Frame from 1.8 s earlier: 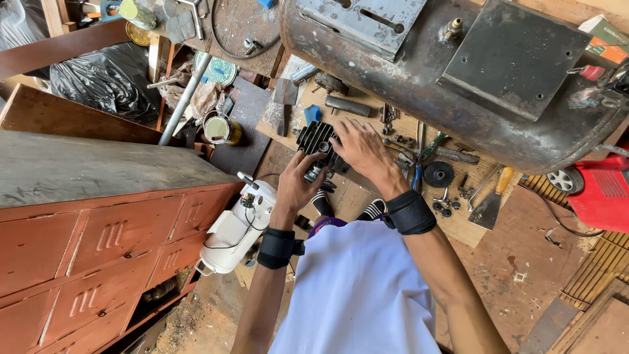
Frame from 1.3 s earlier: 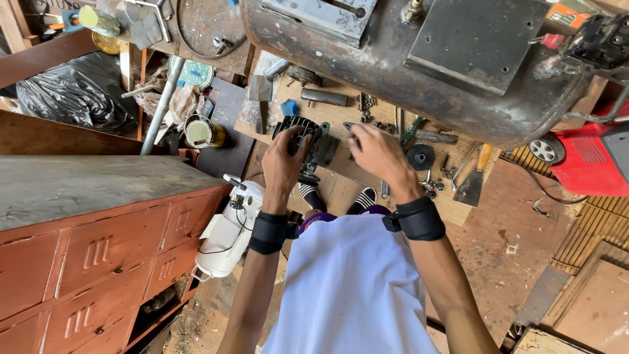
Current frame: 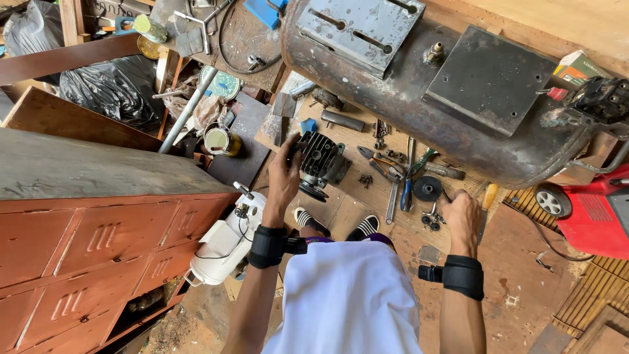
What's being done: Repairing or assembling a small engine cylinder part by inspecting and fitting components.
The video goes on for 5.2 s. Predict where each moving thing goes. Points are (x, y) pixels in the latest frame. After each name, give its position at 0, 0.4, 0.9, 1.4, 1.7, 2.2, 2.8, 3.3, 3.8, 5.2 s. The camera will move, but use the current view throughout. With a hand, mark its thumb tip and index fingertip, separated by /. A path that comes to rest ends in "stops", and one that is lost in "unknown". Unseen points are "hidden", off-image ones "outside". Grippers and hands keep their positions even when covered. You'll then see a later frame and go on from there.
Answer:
finned compressor cylinder block: (318, 160) (326, 174) (326, 174) (326, 174) (326, 174) (326, 174) (326, 174) (326, 174) (326, 174) (339, 191)
long dark bolt: hidden (344, 159) (258, 150) (239, 141) (236, 156) (222, 164) (250, 152) (283, 132) (333, 119) (325, 149)
left hand: (298, 152)/(298, 135) (303, 157)/(302, 145) (246, 161)/(241, 148) (232, 168)/(230, 157) (220, 153)/(221, 145) (218, 160)/(220, 152) (231, 154)/(232, 143) (277, 145)/(277, 134) (262, 128)/(262, 120) (303, 191)/(279, 135)
right hand: (444, 200)/(453, 197) (347, 165)/(349, 154) (261, 156)/(264, 149) (247, 142)/(251, 139) (245, 154)/(246, 150) (233, 161)/(229, 159) (261, 153)/(261, 148) (291, 137)/(294, 133) (333, 129)/(334, 122) (327, 152)/(333, 150)

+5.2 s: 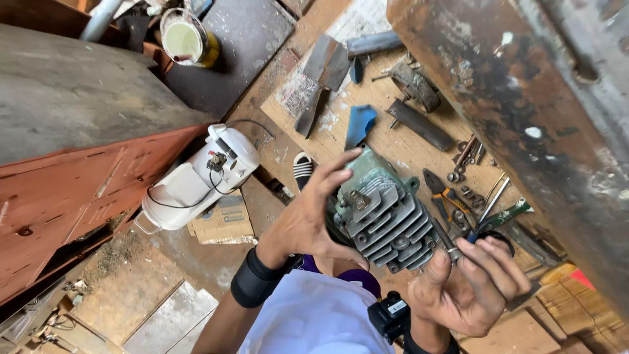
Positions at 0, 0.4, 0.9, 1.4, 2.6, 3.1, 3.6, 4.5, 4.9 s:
finned compressor cylinder block: (383, 218) (393, 229) (389, 227) (392, 225) (394, 228) (394, 228) (395, 230) (397, 229) (394, 220)
long dark bolt: (445, 239) (439, 242) (422, 233) (412, 233) hidden hidden hidden hidden hidden
left hand: (362, 269)/(350, 168) (366, 268)/(379, 167) (371, 267)/(396, 180) (369, 274)/(395, 188) (371, 268)/(396, 187) (372, 269)/(399, 189) (373, 269)/(399, 190) (376, 268)/(401, 188) (376, 262)/(402, 184)
right hand: (448, 250)/(470, 259) (443, 253)/(472, 258) (422, 240)/(438, 245) (408, 239)/(419, 234) (413, 247)/(424, 223) (413, 241)/(428, 213) (413, 237)/(437, 220) (412, 224)/(436, 222) (411, 217)/(432, 217)

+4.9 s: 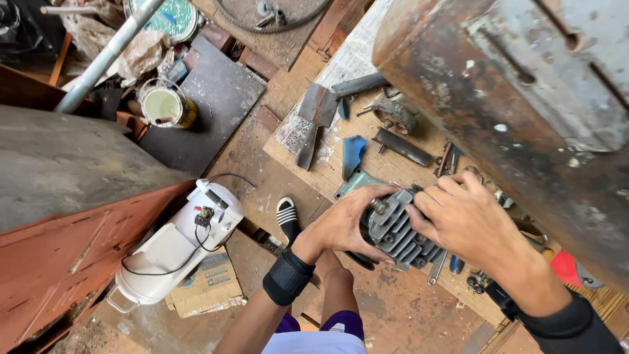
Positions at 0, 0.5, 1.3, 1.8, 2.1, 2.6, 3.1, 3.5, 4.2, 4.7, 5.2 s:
finned compressor cylinder block: (395, 224) (406, 211) (450, 229) (450, 229) (453, 239) (452, 233) (459, 252) (444, 250) (433, 230) (431, 228) (437, 228)
slim metal hex key: hidden hidden hidden hidden hidden (530, 253) (493, 242) (485, 229) (471, 213) (465, 207) (469, 207)
left hand: (388, 262)/(396, 189) (391, 250)/(397, 173) (412, 250)/(380, 168) (449, 220)/(456, 192) (458, 216)/(456, 200) (457, 219)/(457, 200) (483, 259)/(488, 233) (466, 227)/(463, 207) (462, 217)/(455, 198) (458, 210)/(451, 197) (461, 211)/(451, 202)
right hand: (410, 213)/(428, 210) (517, 234)/(517, 220) (489, 256)/(491, 251) (480, 248)/(484, 243) (499, 256)/(504, 253) (534, 258)/(529, 251) (518, 241)/(516, 234) (500, 228)/(498, 217) (486, 219)/(485, 207) (483, 210)/(472, 204) (512, 214)/(487, 202)

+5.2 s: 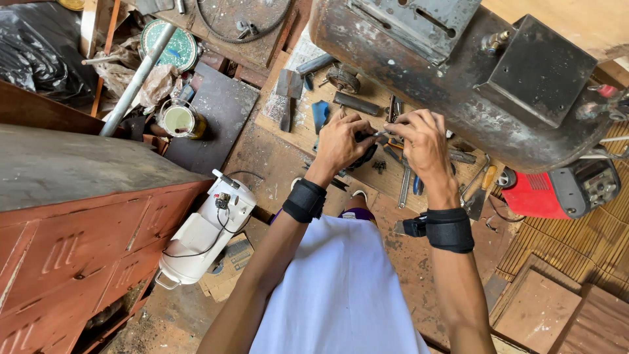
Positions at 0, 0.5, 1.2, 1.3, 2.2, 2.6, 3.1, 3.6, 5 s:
finned compressor cylinder block: (361, 150) (361, 153) (357, 153) (357, 152) (361, 150) (365, 149) (374, 145) (380, 143) (367, 141)
left hand: (376, 138)/(369, 135) (374, 141)/(373, 132) (371, 141)/(372, 133) (372, 141)/(372, 132) (381, 140)/(373, 131) (381, 139)/(373, 133) (386, 137)/(377, 132) (380, 138)/(379, 130) (381, 164)/(360, 107)
right hand: (407, 133)/(388, 127) (384, 152)/(386, 144) (369, 153)/(377, 153) (370, 151)/(376, 153) (406, 133)/(392, 124) (408, 123)/(385, 118) (404, 121)/(386, 117) (408, 136)/(395, 130) (412, 128)/(389, 122)

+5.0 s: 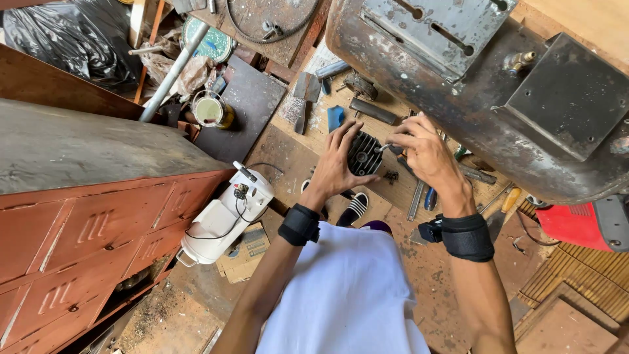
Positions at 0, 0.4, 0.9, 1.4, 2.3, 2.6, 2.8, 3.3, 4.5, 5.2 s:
finned compressor cylinder block: (363, 156) (354, 157) (351, 158) (352, 158) (353, 163) (355, 165) (356, 164) (358, 162) (345, 157) (351, 168)
slim metal hex key: (383, 148) (382, 152) (375, 159) (376, 152) (353, 138) (352, 136) (351, 135) (352, 133) (337, 150) (335, 144)
left hand: (378, 180)/(359, 122) (351, 186)/(343, 129) (346, 183)/(342, 131) (347, 185)/(341, 128) (349, 149)/(347, 136) (349, 146)/(347, 135) (348, 147)/(347, 137) (353, 142)/(347, 136) (334, 147)/(335, 135) (334, 156)/(332, 141)
right hand: (412, 147)/(388, 139) (414, 154)/(387, 144) (384, 174)/(380, 158) (381, 160)/(383, 151) (377, 138)/(361, 133) (380, 134)/(354, 126) (375, 131)/(352, 127) (367, 133)/(352, 126) (349, 173)/(338, 163) (345, 129)/(344, 125)

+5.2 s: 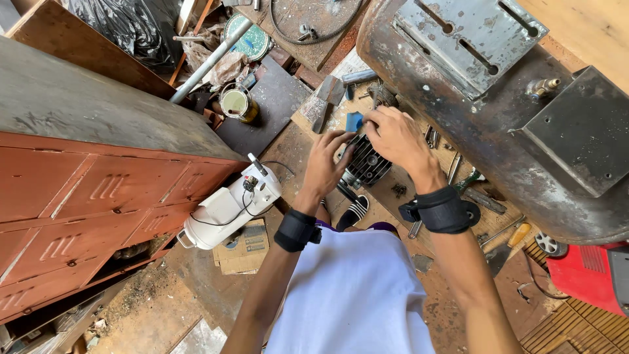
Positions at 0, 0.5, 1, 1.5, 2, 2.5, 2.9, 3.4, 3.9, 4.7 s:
slim metal hex key: (356, 137) (378, 139) (363, 154) (364, 155) (359, 150) (360, 158) (354, 162) (347, 167) (347, 176) (386, 188)
left hand: (353, 148)/(353, 133) (370, 140)/(372, 129) (355, 160)/(356, 150) (353, 166)/(356, 155) (353, 166)/(353, 157) (348, 163)/(352, 153) (349, 164)/(355, 152) (348, 163)/(355, 154) (348, 173)/(352, 165) (373, 190)/(374, 181)
right hand: (369, 124)/(368, 121) (383, 147)/(390, 140) (378, 158)/(373, 149) (385, 155)/(371, 148) (383, 151)/(365, 147) (379, 162)/(367, 154) (360, 185)/(352, 172) (332, 188)/(339, 175) (341, 193)/(348, 181) (406, 196)/(397, 184)

